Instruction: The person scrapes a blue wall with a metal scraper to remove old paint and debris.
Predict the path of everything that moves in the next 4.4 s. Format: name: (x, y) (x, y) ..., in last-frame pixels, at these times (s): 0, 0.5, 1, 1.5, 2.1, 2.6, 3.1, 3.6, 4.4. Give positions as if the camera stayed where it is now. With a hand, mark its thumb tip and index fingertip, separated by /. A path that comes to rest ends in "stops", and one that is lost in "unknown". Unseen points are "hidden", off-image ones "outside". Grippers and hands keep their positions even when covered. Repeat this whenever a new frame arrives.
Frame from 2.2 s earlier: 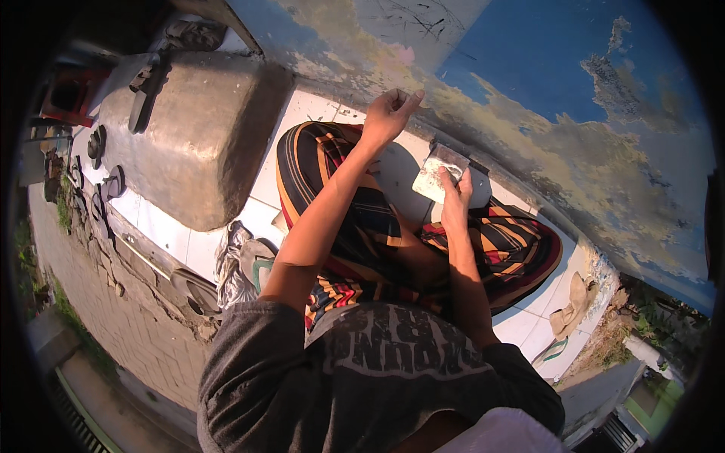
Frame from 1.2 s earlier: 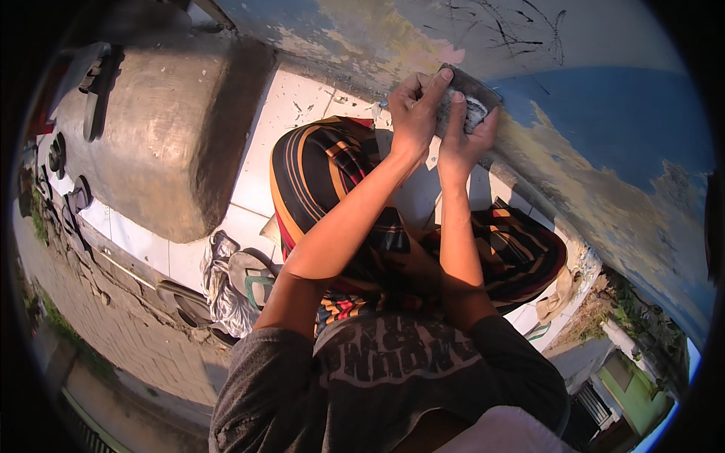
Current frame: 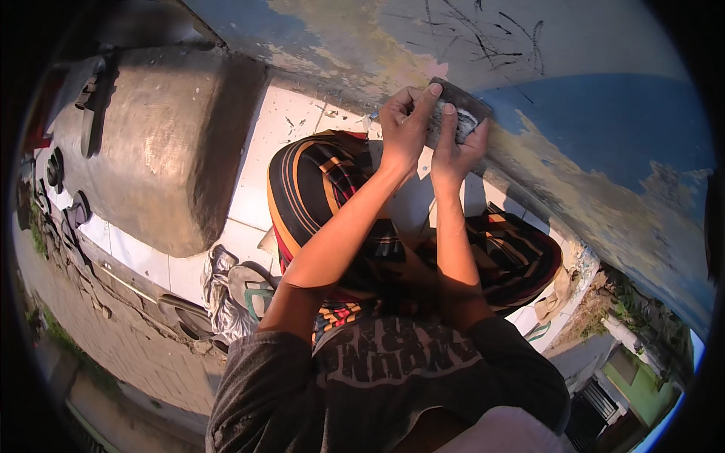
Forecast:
metal scraper with white cloth-wrapped grip: (458, 117) (454, 113) (455, 112) (460, 110) (461, 107) (464, 116) (464, 110) stops
left hand: (437, 86)/(433, 109) (436, 78)/(432, 101) (436, 84)/(434, 105) (439, 82)/(433, 105) (443, 77)/(441, 98) (448, 89)/(442, 111) (444, 80)/(443, 102) (443, 71)/(441, 96) (444, 72)/(440, 96)
right hand: (452, 106)/(461, 99) (448, 100)/(458, 93) (448, 105)/(458, 98) (452, 100)/(462, 93) (454, 96)/(466, 90) (459, 108)/(466, 102) (457, 101)/(468, 94) (455, 92)/(468, 86) (455, 93)/(468, 86)

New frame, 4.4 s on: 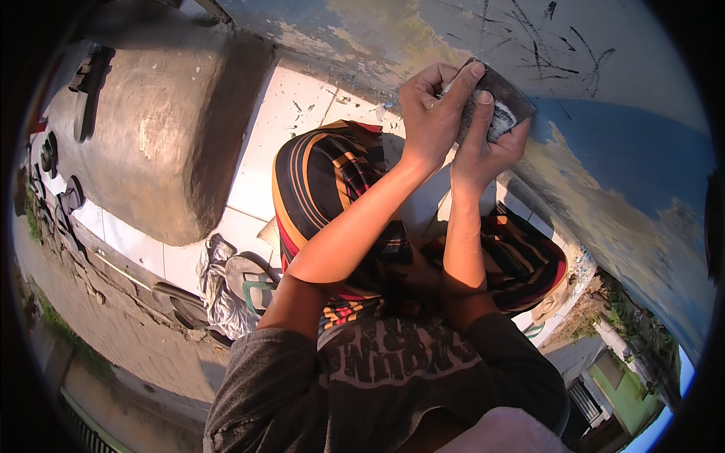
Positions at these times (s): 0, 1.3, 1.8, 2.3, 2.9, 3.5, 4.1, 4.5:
metal scraper with white cloth-wrapped grip: (494, 106) (500, 112) (503, 108) (504, 112) (509, 111) (510, 123) (494, 130) (502, 125)
left hand: (474, 68)/(466, 94) (482, 71)/(476, 96) (482, 70)/(477, 97) (480, 68)/(477, 97) (484, 73)/(483, 104) (486, 83)/(484, 113) (473, 93)/(466, 121) (480, 88)/(473, 117)
right hand: (483, 93)/(496, 86) (491, 97)/(503, 91) (493, 97)/(502, 92) (494, 99)/(504, 91) (500, 105)/(509, 96) (503, 114)/(511, 107) (488, 118)/(497, 113) (494, 114)/(502, 107)

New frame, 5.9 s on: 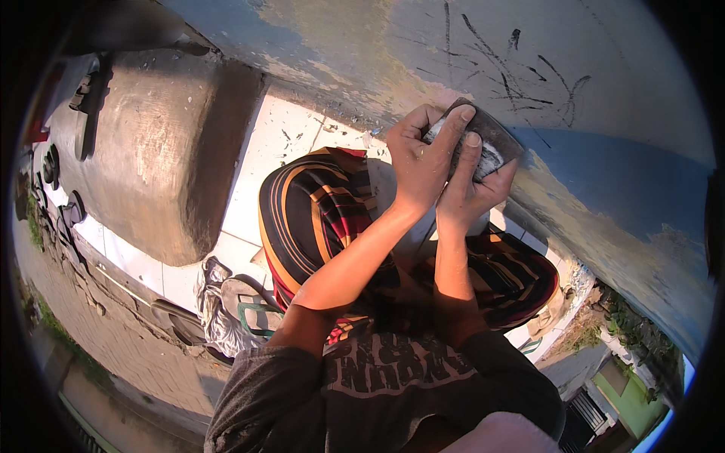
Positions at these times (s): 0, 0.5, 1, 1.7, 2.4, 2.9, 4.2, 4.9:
metal scraper with white cloth-wrapped grip: (480, 145) (475, 150) (476, 142) (483, 122) (471, 144) (468, 145) (481, 139) (476, 144)
left hand: (465, 101)/(456, 130) (456, 108)/(449, 140) (458, 107)/(449, 136) (463, 94)/(461, 97) (447, 109)/(440, 133) (448, 109)/(442, 131) (459, 104)/(461, 119) (454, 106)/(450, 134)
right hand: (475, 127)/(486, 120) (469, 135)/(478, 128) (469, 132)/(478, 124) (481, 117)/(490, 110) (464, 134)/(470, 126) (462, 134)/(470, 125) (474, 131)/(483, 122) (471, 134)/(478, 128)

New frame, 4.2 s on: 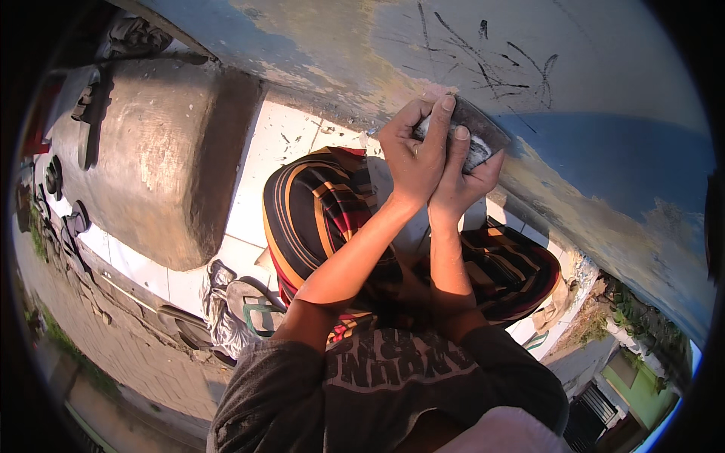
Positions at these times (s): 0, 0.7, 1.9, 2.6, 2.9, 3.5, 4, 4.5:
metal scraper with white cloth-wrapped grip: (470, 138) (466, 144) (469, 144) (471, 142) (472, 136) (479, 123) (480, 129) (424, 201)
left hand: (447, 106)/(449, 120) (443, 109)/(440, 135) (440, 110)/(441, 137) (442, 102)/(445, 133) (441, 97)/(445, 126) (442, 78)/(449, 109) (446, 87)/(448, 120) (343, 83)/(342, 81)
right hand: (463, 130)/(471, 122) (460, 134)/(467, 128) (461, 133)/(468, 129) (462, 127)/(471, 122) (464, 124)/(473, 118) (470, 110)/(479, 101) (472, 119)/(481, 110) (430, 187)/(424, 183)

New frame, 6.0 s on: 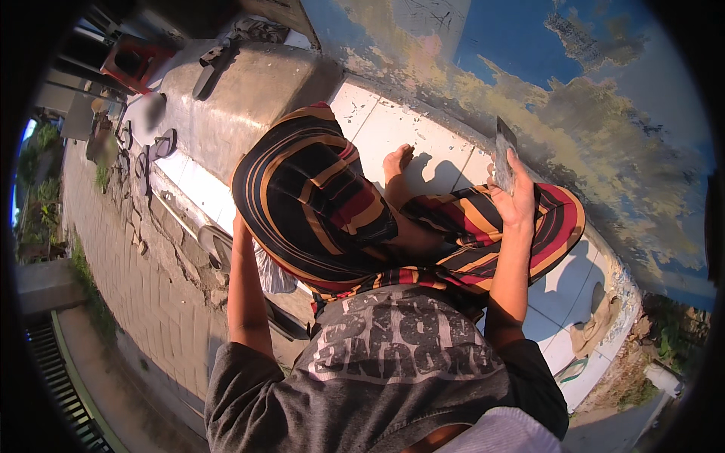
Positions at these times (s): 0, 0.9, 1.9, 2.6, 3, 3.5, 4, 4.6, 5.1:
metal scraper with white cloth-wrapped grip: (504, 156) (465, 68) (400, 66) (403, 48) (402, 46) (391, 45) (396, 41) (402, 53) (398, 45)
left hand: (258, 162)/(253, 160) (284, 114)/(279, 91) (274, 56)/(286, 55) (391, 45)/(411, 51) (392, 44)/(414, 51) (381, 40)/(403, 44) (385, 36)/(405, 41) (394, 52)/(414, 57) (388, 44)/(410, 48)
right hand: (511, 149)/(504, 145) (460, 75)/(467, 66) (397, 64)/(404, 62) (392, 45)/(402, 38) (389, 40)/(400, 36) (380, 38)/(390, 34) (383, 35)/(393, 31) (388, 49)/(397, 48) (389, 40)/(398, 35)

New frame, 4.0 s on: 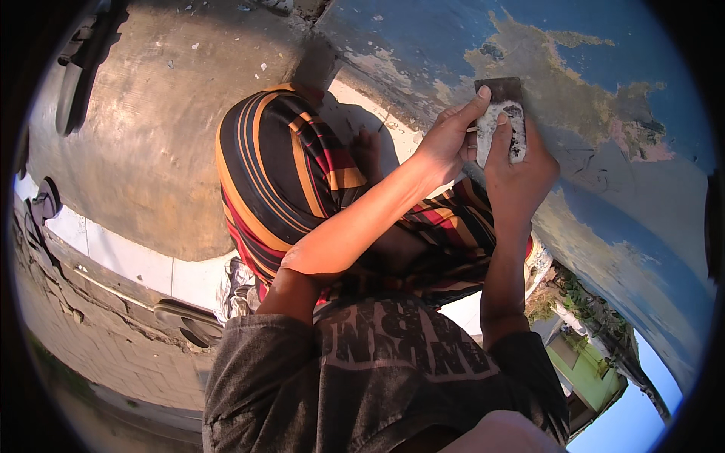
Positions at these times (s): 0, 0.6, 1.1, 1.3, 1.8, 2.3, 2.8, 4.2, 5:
left hand: (477, 83)/(497, 104) (464, 98)/(486, 117) (467, 89)/(492, 108) (475, 95)/(500, 118) (472, 94)/(499, 116) (482, 102)/(505, 124) (476, 101)/(501, 122) (479, 103)/(502, 125) (469, 100)/(493, 120)
right hand: (496, 112)/(505, 102) (479, 120)/(485, 116) (489, 109)/(497, 95) (492, 116)/(500, 102) (486, 117)/(494, 104) (496, 125)/(503, 113) (493, 127)/(500, 116) (495, 127)/(500, 119) (486, 123)/(492, 113)

